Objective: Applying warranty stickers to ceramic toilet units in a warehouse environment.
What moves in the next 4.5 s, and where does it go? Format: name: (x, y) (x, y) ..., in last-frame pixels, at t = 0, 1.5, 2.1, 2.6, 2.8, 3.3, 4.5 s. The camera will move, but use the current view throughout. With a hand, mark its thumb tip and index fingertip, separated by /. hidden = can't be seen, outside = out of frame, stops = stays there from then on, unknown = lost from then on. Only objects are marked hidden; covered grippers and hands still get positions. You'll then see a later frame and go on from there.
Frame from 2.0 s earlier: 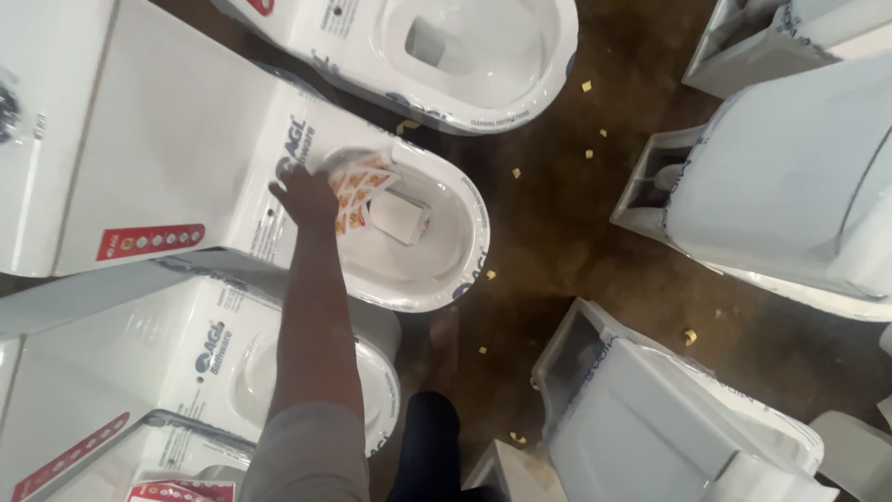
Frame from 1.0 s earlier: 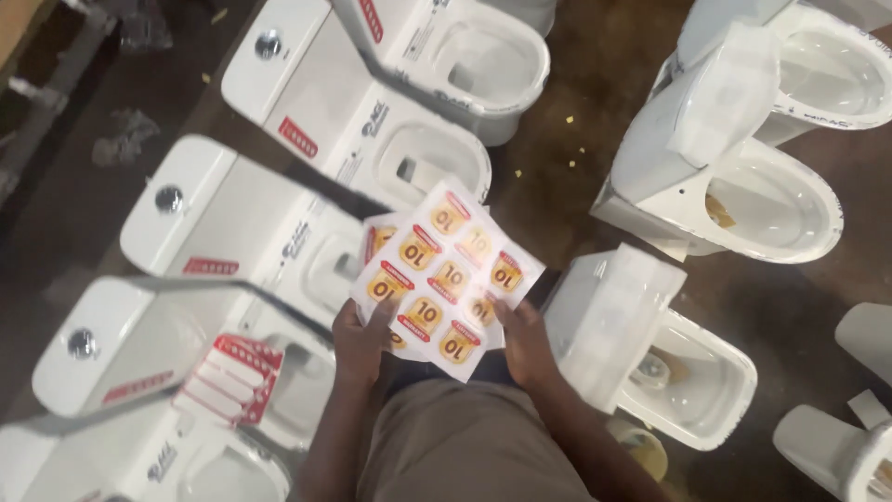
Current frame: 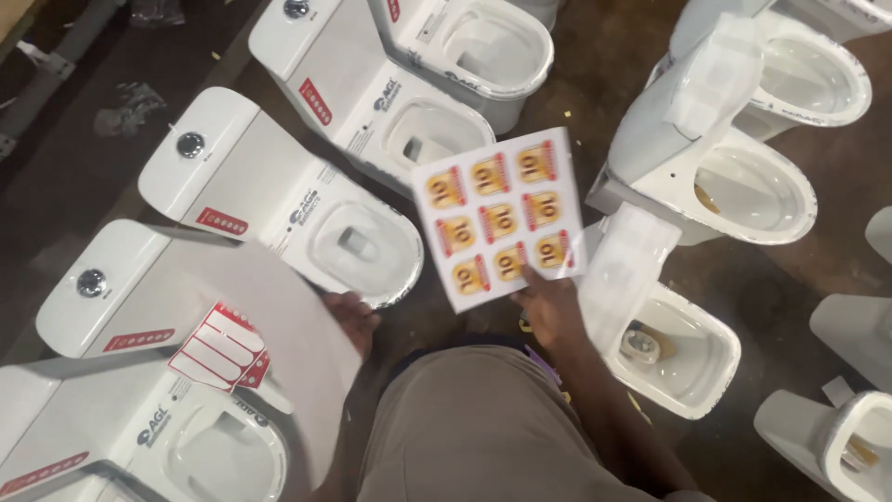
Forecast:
sheet of warranty stickers: (500, 219) (461, 268) (468, 272) (461, 271) (501, 276) (678, 231) (611, 62)
sheet of warranty stickers: (286, 342) (273, 265) (324, 332) (371, 295) (413, 252) hidden (555, 29)
left hand: (305, 314)/(329, 303) (243, 289)/(211, 260) (281, 309)/(299, 303) (432, 295)/(432, 280) (463, 270)/(472, 251) unknown
right hand: (529, 268)/(532, 251) (513, 248)/(508, 237) (507, 264)/(502, 257) (493, 255)/(494, 241) (545, 252)/(549, 243) (615, 222)/(652, 200) (681, 107)/(658, 115)

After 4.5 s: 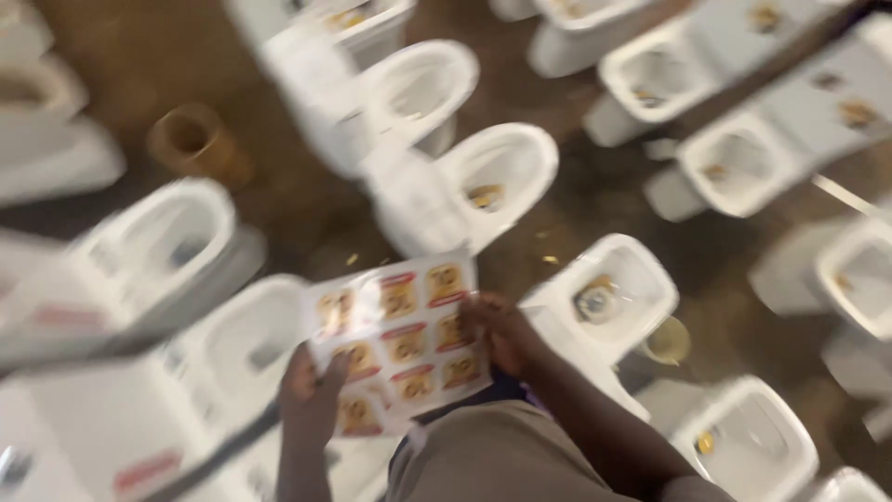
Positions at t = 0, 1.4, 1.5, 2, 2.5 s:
sheet of warranty stickers: (400, 342) (509, 328) (488, 345) (447, 372) (443, 320)
sheet of warranty stickers: (355, 416) (435, 408) (430, 427) (392, 450) (391, 419)
left hand: (344, 357)/(337, 334) (483, 360)/(465, 372) (480, 376)/(466, 379) (439, 397)/(424, 397) (424, 357)/(413, 348)
right hand: (473, 299)/(468, 313) (494, 360)/(495, 336) (485, 363)/(480, 340) (451, 375)/(442, 360) (447, 342)/(442, 317)

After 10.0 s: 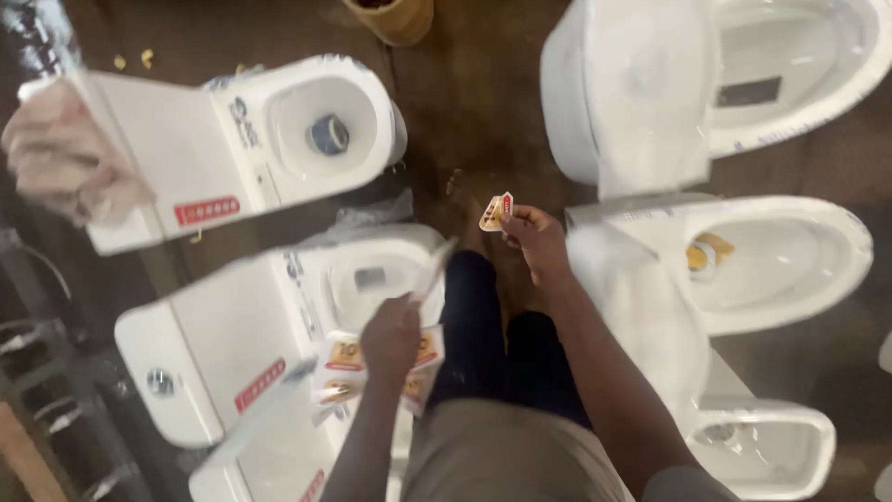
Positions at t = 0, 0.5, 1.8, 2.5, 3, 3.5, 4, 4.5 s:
sheet of warranty stickers: (436, 272) (417, 194) (408, 228) (417, 192) (478, 174) (558, 232) (649, 399) (625, 429)
sheet of warranty stickers: (374, 368) (370, 247) (361, 250) (394, 240) (386, 245) (412, 301) hidden hidden
gold and red warranty sticker: (496, 212) (430, 138) (397, 148) (400, 125) hidden hidden hidden hidden
gold and red warranty sticker: hidden hidden hidden hidden hidden hidden (702, 393) (675, 413)
left hand: (413, 301)/(413, 293) (410, 225)/(413, 213) (399, 255)/(400, 238) (415, 217)/(417, 206) (446, 163)/(443, 171) (484, 231)/(484, 208) (598, 347)/(619, 331) (604, 392)/(599, 369)
right hand: (503, 215)/(500, 211) (426, 141)/(433, 142) (404, 155)/(404, 158) (429, 156)/(421, 168) (529, 192)/(530, 185) (665, 239)/(661, 235) (751, 419)/(747, 403) (742, 452)/(742, 431)

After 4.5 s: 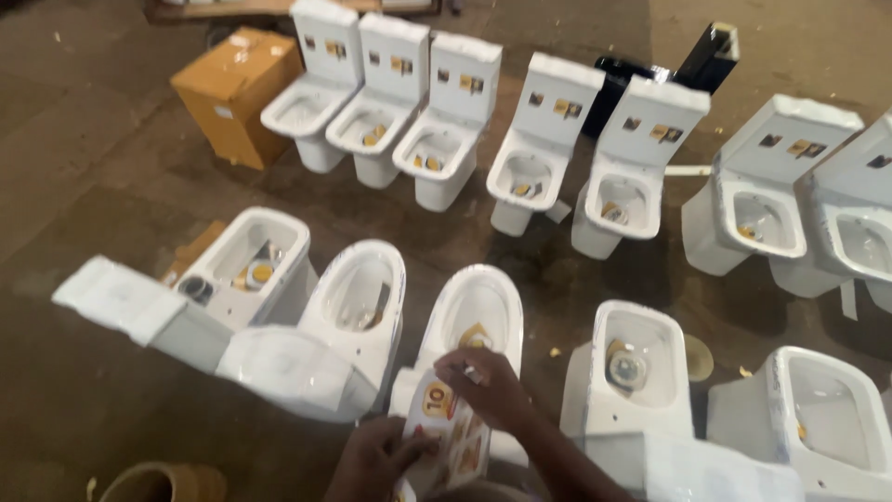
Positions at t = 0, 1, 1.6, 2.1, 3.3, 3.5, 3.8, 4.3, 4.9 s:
sheet of warranty stickers: (446, 439) (409, 427) (406, 411) (403, 402) (397, 364) (402, 366) (418, 364) (507, 341) (530, 320)
gold and red warranty sticker: (439, 400) (389, 390) (378, 382) (364, 384) (374, 367) (381, 365) (400, 359) hidden hidden
left hand: (426, 444)/(418, 441) (395, 448)/(402, 434) (395, 451)/(399, 431) (388, 438)/(390, 417) (396, 408)/(382, 394) (392, 405)/(386, 380) (414, 408)/(406, 379) (502, 375)/(485, 347) (521, 311)/(514, 318)
right hand: (445, 372)/(442, 367) (410, 439)/(406, 389) (397, 429)/(391, 374) (392, 408)/(382, 380) (387, 393)/(387, 368) (394, 386)/(394, 372) (418, 375)/(419, 367) (513, 343)/(509, 331) (532, 311)/(526, 301)

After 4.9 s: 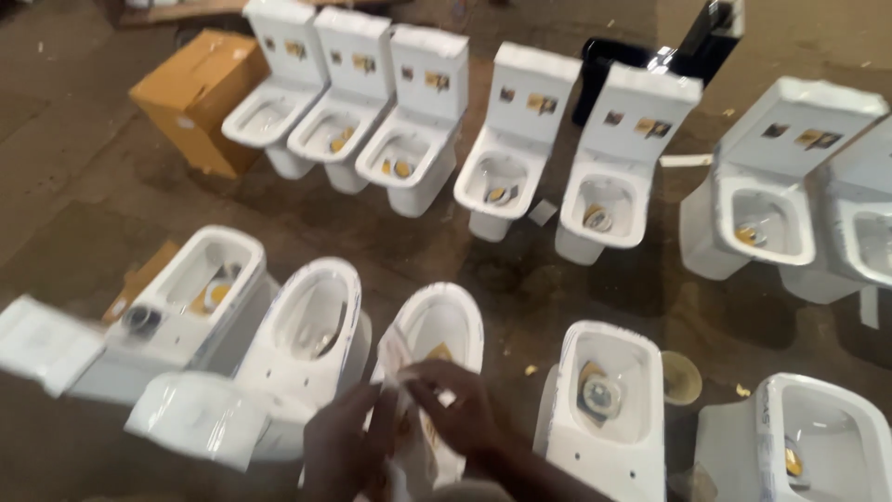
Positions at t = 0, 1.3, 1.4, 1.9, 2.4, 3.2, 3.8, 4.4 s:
sheet of warranty stickers: (407, 397) (398, 406) (392, 406) (376, 414) (347, 385) (330, 386) (337, 385) (325, 386)
gold and red warranty sticker: hidden (373, 371) (367, 370) (376, 377) (440, 364) (459, 364) (454, 367) (438, 365)
left hand: (391, 391)/(388, 396) (361, 392)/(376, 366) (359, 391)/(372, 362) (346, 396)/(362, 372) (297, 369)/(304, 347) (298, 378)/(296, 355) (305, 379)/(305, 356) (306, 381)/(306, 359)
right hand: (413, 384)/(410, 371) (383, 392)/(381, 371) (370, 398)/(369, 375) (386, 381)/(388, 377) (444, 373)/(446, 370) (475, 369)/(470, 368) (465, 372)/(462, 374) (449, 386)/(446, 371)

